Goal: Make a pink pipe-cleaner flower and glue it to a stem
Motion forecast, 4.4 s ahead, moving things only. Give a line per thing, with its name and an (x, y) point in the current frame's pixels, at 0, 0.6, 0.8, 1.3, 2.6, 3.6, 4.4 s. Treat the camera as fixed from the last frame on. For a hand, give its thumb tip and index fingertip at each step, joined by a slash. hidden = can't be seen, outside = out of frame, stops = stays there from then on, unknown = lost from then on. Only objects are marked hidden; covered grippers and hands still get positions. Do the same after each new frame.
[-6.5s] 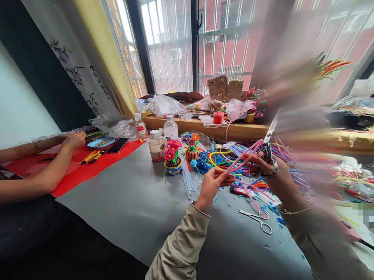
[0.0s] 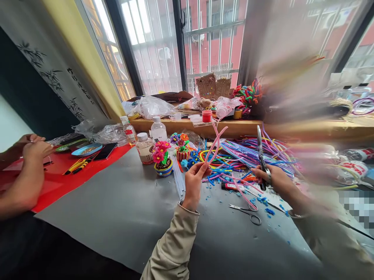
large black-handled scissors: (261, 158) (230, 154) stops
folded pink pipe-cleaner bunch: (214, 145) (218, 147) (232, 166) (227, 164) (239, 186) (235, 186) (233, 185)
left hand: (207, 165)/(208, 164) (209, 166)/(210, 166) (225, 175)/(224, 177) (219, 171)/(220, 173) (233, 182)/(233, 183) (234, 185)/(233, 181) (228, 178)/(226, 179)
right hand: (250, 171)/(255, 173) (227, 155)/(228, 152) (239, 171)/(233, 166) (243, 180)/(241, 183) (260, 175)/(256, 179) (242, 188)/(236, 186) (243, 192)/(237, 181)

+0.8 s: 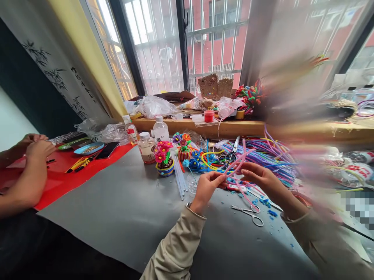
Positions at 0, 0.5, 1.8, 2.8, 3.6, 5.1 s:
folded pink pipe-cleaner bunch: (235, 166) (230, 165) (242, 187) (238, 187) (236, 186) (226, 178)
left hand: (227, 175)/(227, 177) (222, 171)/(222, 174) (236, 183)/(236, 183) (236, 186)/(235, 182) (230, 179)/(229, 179) (219, 169)/(225, 173)
right hand: (242, 171)/(236, 167) (246, 181)/(244, 184) (263, 176)/(260, 180) (244, 189)/(239, 187) (246, 193)/(239, 181) (233, 186)/(231, 189)

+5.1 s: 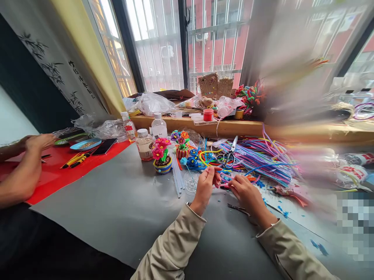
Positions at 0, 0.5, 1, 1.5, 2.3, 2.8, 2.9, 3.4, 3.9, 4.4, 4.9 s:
small silver scissors: (240, 209) (240, 209) (240, 209) (240, 209) (240, 209) (240, 209) (240, 209) (240, 209) (245, 211) (245, 210) (236, 196)
folded pink pipe-cleaner bunch: (223, 177) (239, 182) (245, 181) (240, 181) (233, 184) (236, 182) (237, 183) (222, 173) (208, 165) (207, 164) (228, 177)
left hand: (216, 167)/(222, 171) (235, 180)/(236, 186) (240, 188)/(242, 192) (234, 182)/(236, 181) (231, 181)/(231, 175) (235, 185)/(233, 179) (237, 185)/(237, 188) (220, 172)/(221, 175) (211, 166)/(210, 171) (213, 167)/(213, 174) (237, 184)/(237, 183)
right hand: (230, 185)/(227, 187) (247, 178)/(246, 172) (255, 176)/(252, 178) (252, 178)/(247, 180) (243, 188)/(238, 187) (245, 186)/(240, 185) (245, 185)/(240, 185) (257, 220)/(252, 215) (260, 217)/(256, 217) (254, 219)/(255, 221) (240, 208)/(243, 212)

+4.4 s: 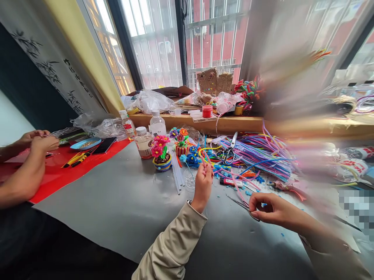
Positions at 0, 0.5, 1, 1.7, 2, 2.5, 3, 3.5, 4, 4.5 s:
small silver scissors: (243, 205) (234, 192) (229, 193) (248, 185) (241, 188) (241, 191) (240, 194) (240, 191) (241, 181) (237, 192)
folded pink pipe-cleaner bunch: (206, 160) (227, 173) (227, 173) (224, 164) (229, 171) (231, 174) (231, 174) (231, 174) (229, 173) (225, 171)
left hand: (212, 164)/(212, 170) (235, 180)/(236, 179) (234, 180)/(233, 187) (223, 173)/(227, 171) (218, 175)/(226, 168) (221, 177)/(228, 170) (221, 178)/(228, 170) (220, 178)/(229, 170) (216, 178)/(227, 169) (227, 174)/(229, 175)
right hand: (253, 214)/(253, 216) (239, 203)/(242, 207) (230, 204)/(228, 209) (243, 188)/(243, 194) (239, 196)/(237, 204) (240, 199)/(237, 209) (239, 198)/(237, 211) (239, 195)/(237, 210) (238, 188)/(236, 205) (234, 200)/(237, 206)

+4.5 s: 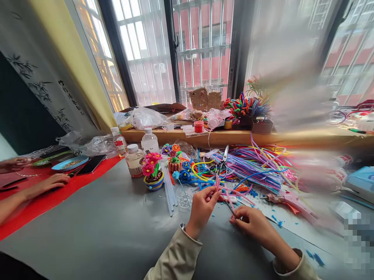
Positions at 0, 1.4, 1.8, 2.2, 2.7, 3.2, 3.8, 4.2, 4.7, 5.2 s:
small silver scissors: (233, 210) (230, 219) stops
folded pink pipe-cleaner bunch: (219, 187) (229, 199) (228, 198) (229, 197) (230, 198) (230, 198) (230, 198) (232, 200) (231, 200) (228, 195)
left hand: (221, 191)/(223, 192) (232, 199)/(228, 203) (223, 193)/(223, 198) (224, 195)/(225, 198) (225, 196)/(225, 198) (227, 198)/(226, 196) (225, 195)/(221, 199) (226, 196)/(221, 200) (224, 195)/(220, 199) (217, 179)/(222, 196)
right hand: (230, 219)/(234, 226) (236, 203)/(233, 204) (236, 204)/(232, 201) (238, 202)/(233, 200) (239, 203)/(233, 201) (240, 203)/(232, 202) (240, 214)/(232, 200) (243, 210)/(236, 202) (241, 207)/(237, 205) (244, 198)/(238, 197)

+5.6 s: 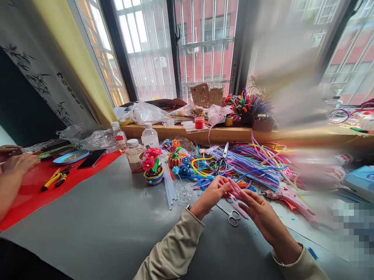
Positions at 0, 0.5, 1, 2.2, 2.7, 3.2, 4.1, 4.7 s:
folded pink pipe-cleaner bunch: (234, 187) (235, 191) (234, 194) (236, 193) (238, 192) (213, 174) (227, 172) (231, 176)
single pink pipe cleaner: (240, 209) (240, 209) (240, 209) (240, 209) (240, 209) (234, 197) (239, 187) (239, 187)
left hand: (234, 182)/(230, 184) (235, 191)/(230, 184) (233, 193)/(234, 190) (237, 194)/(237, 196) (240, 199)/(242, 198) (219, 176)/(221, 177) (222, 180)/(226, 177) (230, 187)/(236, 179)
right hand: (243, 193)/(238, 191) (242, 194)/(237, 192) (235, 199)/(232, 198) (238, 199)/(234, 198) (242, 196)/(237, 194) (238, 203)/(239, 206) (246, 193)/(245, 190) (248, 192)/(245, 189)

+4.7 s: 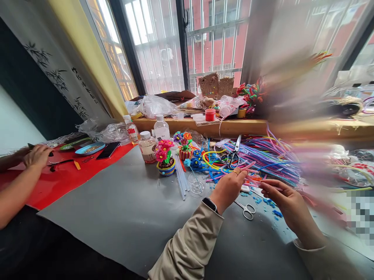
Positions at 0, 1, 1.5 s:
folded pink pipe-cleaner bunch: (245, 169) (242, 177) (238, 174)
single pink pipe cleaner: (256, 180) (263, 184) (252, 186)
left hand: (244, 180)/(251, 173) (253, 187)/(246, 185) (248, 184)/(242, 178)
right hand: (264, 186)/(261, 182) (272, 179)/(265, 176) (259, 186)/(258, 185)

